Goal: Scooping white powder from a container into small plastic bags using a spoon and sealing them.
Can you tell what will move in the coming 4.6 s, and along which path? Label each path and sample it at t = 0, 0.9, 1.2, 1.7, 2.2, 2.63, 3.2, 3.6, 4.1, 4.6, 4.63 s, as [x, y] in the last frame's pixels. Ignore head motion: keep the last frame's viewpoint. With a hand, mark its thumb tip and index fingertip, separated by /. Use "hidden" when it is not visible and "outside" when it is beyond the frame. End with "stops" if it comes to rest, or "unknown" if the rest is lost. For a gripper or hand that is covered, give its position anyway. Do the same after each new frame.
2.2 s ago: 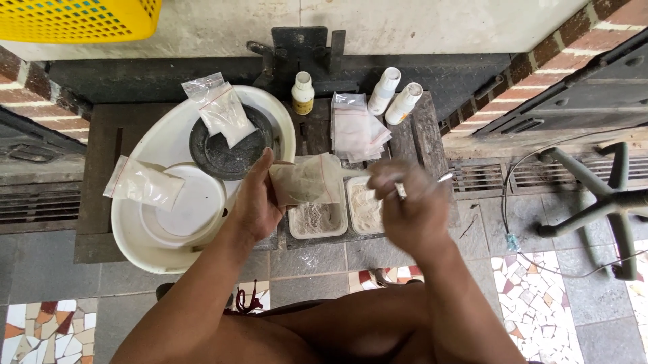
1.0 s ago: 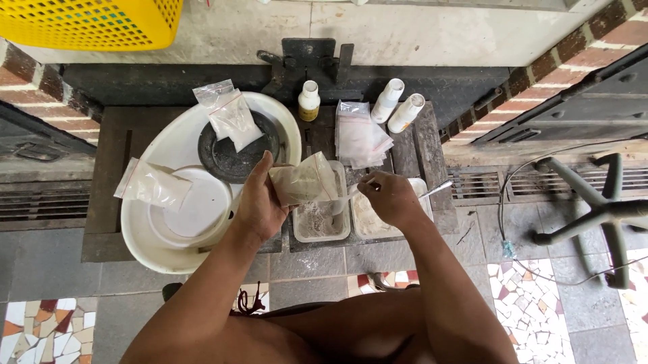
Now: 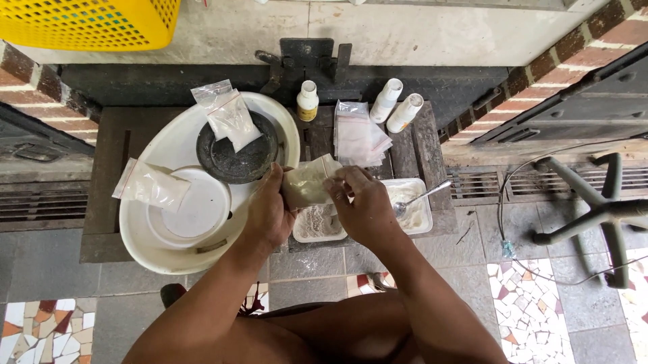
small zip bag filled with powder: [309, 183] [338, 181] [324, 182] [322, 190] [317, 186] [319, 186] [313, 181] stops
translucent plastic spoon: [339, 206] [339, 206] hidden hidden hidden hidden [351, 184] [349, 182] hidden hidden hidden
left hand: [273, 165]/[289, 173] [275, 167]/[297, 172] [282, 173]/[303, 182] [289, 174]/[319, 183] [288, 171]/[304, 178] [283, 167]/[299, 177] [275, 163]/[293, 172] stops
right hand: [329, 182]/[333, 178] [351, 178]/[355, 179] [331, 191]/[333, 194] [336, 180]/[341, 186] [336, 181]/[344, 185] [343, 184]/[343, 190] [353, 184]/[351, 177] [353, 182]/[351, 170] [352, 180]/[349, 178] stops

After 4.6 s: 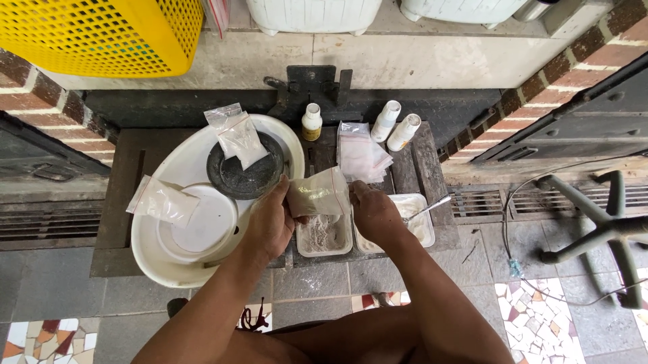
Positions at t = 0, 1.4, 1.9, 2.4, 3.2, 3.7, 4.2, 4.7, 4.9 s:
small zip bag filled with powder: [318, 194] [318, 196] [317, 194] [317, 193] [315, 192] [315, 193] [308, 187] [299, 182] [298, 183]
translucent plastic spoon: hidden [352, 195] [360, 197] [369, 194] [373, 195] [373, 196] [376, 193] [377, 189] [380, 186]
left hand: [283, 175]/[296, 186] [284, 176]/[298, 186] [282, 177]/[298, 187] [281, 177]/[297, 185] [278, 178]/[294, 186] [278, 177]/[296, 185] [270, 178]/[283, 185] [262, 175]/[276, 181] [264, 176]/[278, 183]
right hand: [355, 194]/[352, 195] [358, 191]/[354, 190] [376, 189]/[368, 190] [394, 182]/[385, 184] [403, 184]/[391, 187] [402, 184]/[391, 186] [409, 181]/[396, 187] [419, 176]/[407, 180] [428, 172]/[414, 175]

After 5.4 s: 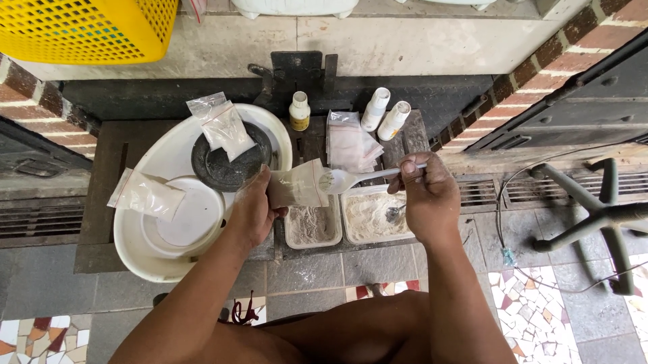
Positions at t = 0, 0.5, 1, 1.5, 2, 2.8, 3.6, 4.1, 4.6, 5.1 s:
small zip bag filled with powder: [298, 186] [303, 188] [296, 189] [302, 192] [279, 180] [274, 231] [304, 222] [322, 229] [323, 226] [328, 236]
translucent plastic spoon: [364, 177] [346, 184] [366, 176] [334, 192] [357, 181] [337, 212] hidden hidden hidden hidden
left hand: [264, 166]/[279, 176] [271, 169]/[286, 177] [263, 171]/[276, 181] [270, 172]/[287, 181] [248, 167]/[276, 173] [245, 220]/[268, 223] [282, 216]/[288, 212] [317, 231]/[318, 226] [313, 226]/[310, 219] [342, 250]/[336, 232]
right hand: [411, 162]/[400, 169] [378, 178]/[372, 184] [413, 164]/[402, 168] [353, 202]/[346, 201] [397, 188]/[385, 177] [349, 212]/[347, 213] [320, 244]/[312, 230] [334, 208]/[341, 210] [339, 205]/[340, 207] [325, 230]/[325, 227]

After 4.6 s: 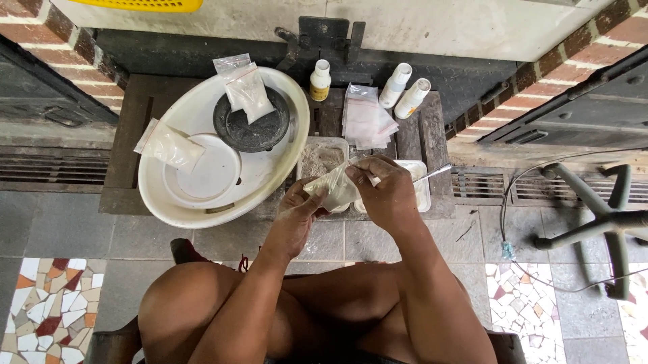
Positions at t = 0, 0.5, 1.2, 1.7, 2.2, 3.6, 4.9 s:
small zip bag filled with powder: [332, 188] [336, 198] [316, 178] [315, 175] [313, 178] [260, 111] [260, 104]
left hand: [323, 188]/[320, 182] [347, 214]/[343, 198] [345, 194]/[338, 188] [335, 194]/[327, 184] [336, 191]/[329, 181] [256, 100]/[252, 98] [272, 133]/[331, 129]
right hand: [349, 167]/[351, 170] [334, 190]/[334, 187] [331, 209]/[338, 186] [333, 201]/[338, 185] [335, 203]/[336, 191] [351, 196]/[351, 174] [309, 182]/[308, 139]

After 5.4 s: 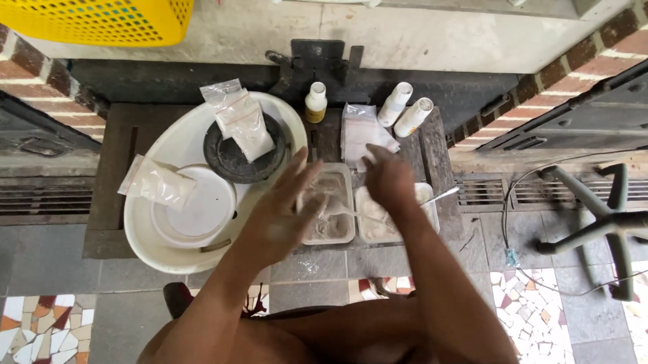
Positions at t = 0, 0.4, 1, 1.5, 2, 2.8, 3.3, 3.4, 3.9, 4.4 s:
empty clear zip bag: hidden [363, 136] [360, 134] [334, 193] [335, 207] [331, 208] [332, 206] [333, 206] [337, 219] [337, 231]
left hand: [328, 200]/[324, 159] [314, 223]/[313, 193] [317, 206]/[309, 195] [327, 203]/[336, 206] [335, 210]/[341, 201] [323, 211]/[321, 214] [337, 236]/[336, 186] [337, 241]/[333, 177] [328, 237]/[337, 210] [344, 250]/[334, 222]
right hand: [357, 170]/[356, 151] [361, 174]/[359, 156] [374, 141]/[374, 139] [345, 216]/[354, 191] [347, 212]/[347, 202] [339, 217]/[344, 221] [335, 223]/[332, 218] [330, 227]/[328, 224] [325, 241]/[325, 233] [320, 257]/[321, 251]

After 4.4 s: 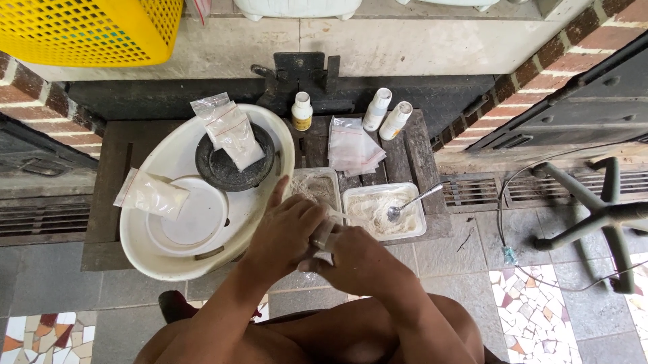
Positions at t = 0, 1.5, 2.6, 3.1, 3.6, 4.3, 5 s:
translucent plastic spoon: [339, 214] [339, 214] [330, 203] [328, 203] [322, 199] [324, 189] [334, 191]
empty clear zip bag: [323, 231] [309, 217] [281, 198] [280, 200] [280, 200] [280, 199] [313, 261]
left hand: [332, 250]/[321, 223] [319, 226]/[311, 214] [293, 203]/[279, 193] [296, 206]/[281, 195] [295, 205]/[279, 194] [293, 206]/[279, 195] [318, 273]/[308, 254]
right hand: [305, 255]/[308, 250] [420, 182]/[437, 183] [330, 211]/[332, 205] [324, 206]/[324, 200] [330, 202]/[324, 199] [329, 193]/[325, 190] [334, 193]/[332, 187]

